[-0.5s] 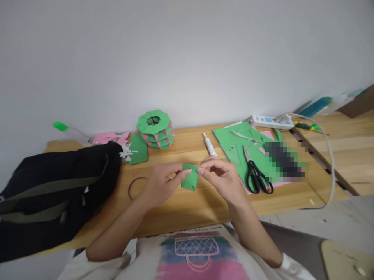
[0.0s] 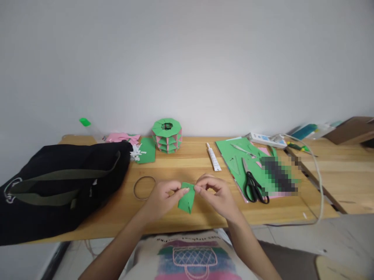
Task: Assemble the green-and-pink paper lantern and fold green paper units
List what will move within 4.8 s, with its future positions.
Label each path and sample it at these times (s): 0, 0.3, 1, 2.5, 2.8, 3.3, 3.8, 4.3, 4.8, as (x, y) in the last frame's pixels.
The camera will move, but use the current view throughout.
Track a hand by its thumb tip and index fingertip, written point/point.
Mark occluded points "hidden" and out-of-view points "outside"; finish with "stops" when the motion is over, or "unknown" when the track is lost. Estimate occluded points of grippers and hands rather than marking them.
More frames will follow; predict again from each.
green origami paper: (187, 198) (188, 203) (192, 181) (189, 142) (191, 143) (187, 141) (187, 143) (186, 140) (185, 140)
left hand: (186, 188)/(176, 200) (187, 192)/(178, 205) (193, 175)/(183, 186) (187, 137)/(181, 148) (189, 137)/(180, 149) (186, 135)/(183, 145) (186, 134)/(186, 142) (184, 132)/(182, 142) (183, 133)/(180, 143)
right hand: (195, 186)/(196, 192) (197, 192)/(196, 198) (201, 174)/(199, 179) (196, 138)/(197, 143) (195, 137)/(196, 141) (193, 139)/(195, 144) (192, 148)/(201, 153) (189, 152)/(198, 158) (189, 150)/(197, 157)

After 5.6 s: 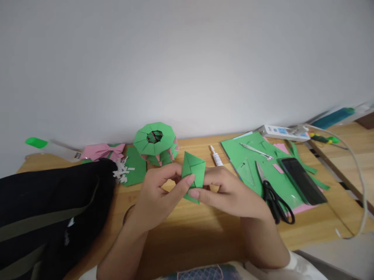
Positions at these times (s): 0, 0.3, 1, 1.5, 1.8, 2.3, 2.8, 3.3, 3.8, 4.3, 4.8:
green origami paper: (193, 173) (191, 197) (201, 173) (198, 171) (195, 161) (201, 175) (201, 170) (197, 165) (188, 169) (191, 169) (194, 165)
left hand: (191, 177)/(189, 190) (189, 175)/(186, 190) (188, 175)/(191, 182) (182, 167)/(184, 163) (180, 165)/(179, 160) (184, 176)/(189, 173) (195, 184)/(195, 166) (188, 175)/(189, 159) (176, 158)/(180, 158) (191, 177)/(189, 162) (186, 173)/(188, 166)
right hand: (189, 198)/(201, 205) (192, 215)/(217, 212) (202, 175)/(198, 163) (209, 163)/(204, 154) (209, 163)/(209, 149) (209, 166)/(204, 153) (211, 160)/(208, 154) (215, 157)/(214, 165) (205, 174)/(195, 163) (205, 167)/(199, 153) (205, 164)/(202, 153)

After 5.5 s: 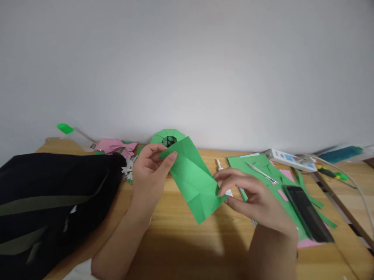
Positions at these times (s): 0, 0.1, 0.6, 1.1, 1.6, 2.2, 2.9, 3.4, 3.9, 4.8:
green origami paper: (193, 178) (194, 180) (203, 168) (211, 155) (215, 162) (215, 180) (216, 183) (218, 185) stops
left hand: (177, 153)/(167, 151) (176, 154)/(166, 152) (185, 160)/(174, 143) (194, 167)/(191, 155) (189, 170)/(200, 163) (189, 187)/(208, 173) (196, 191)/(212, 173) (196, 193)/(214, 177) (202, 199)/(212, 181) (200, 195)/(219, 179)
right hand: (226, 195)/(221, 198) (227, 198)/(221, 201) (218, 185)/(209, 182) (214, 181)/(212, 167) (215, 197)/(208, 182) (221, 195)/(212, 184) (222, 194)/(212, 186) (223, 197)/(213, 187) (224, 197)/(215, 189) (221, 195)/(212, 188)

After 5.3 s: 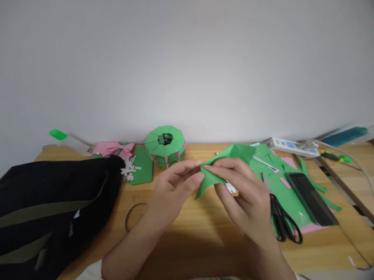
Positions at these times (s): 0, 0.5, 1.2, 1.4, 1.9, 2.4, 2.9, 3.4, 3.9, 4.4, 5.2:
green origami paper: (222, 165) (220, 174) (218, 185) (216, 186) (216, 187) (217, 190) (220, 191) (222, 202) (199, 185) (206, 155) (201, 163)
left hand: (203, 173)/(203, 164) (203, 169)/(202, 167) (206, 173)/(211, 171) (206, 174)/(209, 172) (205, 175)/(206, 174) (203, 178)/(208, 173) (202, 176)/(205, 181) (202, 176)/(203, 182) (196, 166)/(195, 162) (201, 174)/(199, 171) (198, 170)/(199, 170)
right hand: (220, 179)/(203, 168) (226, 170)/(227, 154) (222, 173)/(215, 170) (223, 174)/(216, 168) (222, 175)/(218, 169) (214, 179)/(210, 178) (225, 181)/(223, 184) (219, 179)/(219, 184) (210, 176)/(216, 176) (218, 161)/(219, 165) (212, 173)/(218, 152)

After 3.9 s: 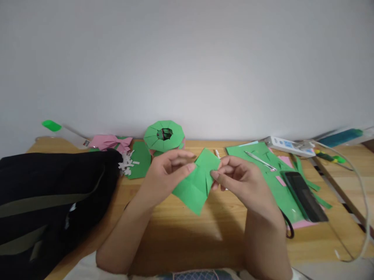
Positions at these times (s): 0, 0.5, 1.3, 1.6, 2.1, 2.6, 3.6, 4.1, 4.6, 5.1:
green origami paper: (199, 180) (207, 151) (201, 159) (212, 179) (211, 189) (210, 177) (205, 174) (203, 179) stops
left hand: (196, 162)/(195, 158) (201, 170)/(199, 167) (198, 166)/(199, 166) (194, 171)/(208, 167) (197, 181)/(209, 165) (212, 193)/(219, 154) (200, 163)/(199, 164) (202, 169)/(204, 170) (204, 170)/(205, 173) (203, 170)/(205, 175)
right hand: (210, 172)/(216, 172) (219, 158)/(219, 161) (212, 169)/(219, 148) (227, 173)/(219, 163) (226, 187)/(217, 180) (219, 179)/(212, 169) (224, 163)/(220, 171) (218, 165)/(215, 174) (210, 173)/(208, 174) (209, 173)/(208, 175)

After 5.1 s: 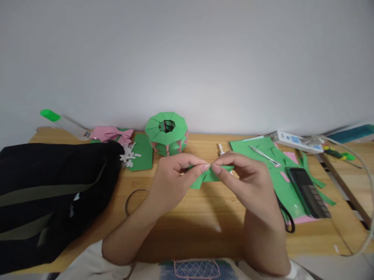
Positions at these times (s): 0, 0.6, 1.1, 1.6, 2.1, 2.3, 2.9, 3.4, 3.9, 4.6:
green origami paper: (208, 174) (209, 177) (206, 161) (210, 163) (206, 165) (206, 165) (212, 158) (213, 164) (213, 168) (215, 173)
left hand: (207, 165)/(210, 170) (206, 161)/(208, 166) (195, 149)/(195, 154) (202, 157)/(203, 153) (202, 159)/(205, 149) (201, 160)/(206, 152) (201, 161)/(210, 153) (207, 164)/(210, 152) (210, 167)/(211, 156) (209, 167)/(208, 157)
right hand: (213, 168)/(212, 170) (215, 165)/(214, 169) (221, 161)/(214, 153) (216, 162)/(221, 148) (213, 164)/(213, 146) (214, 166)/(214, 142) (223, 164)/(227, 135) (223, 160)/(229, 142) (219, 162)/(220, 151) (216, 171)/(220, 153)

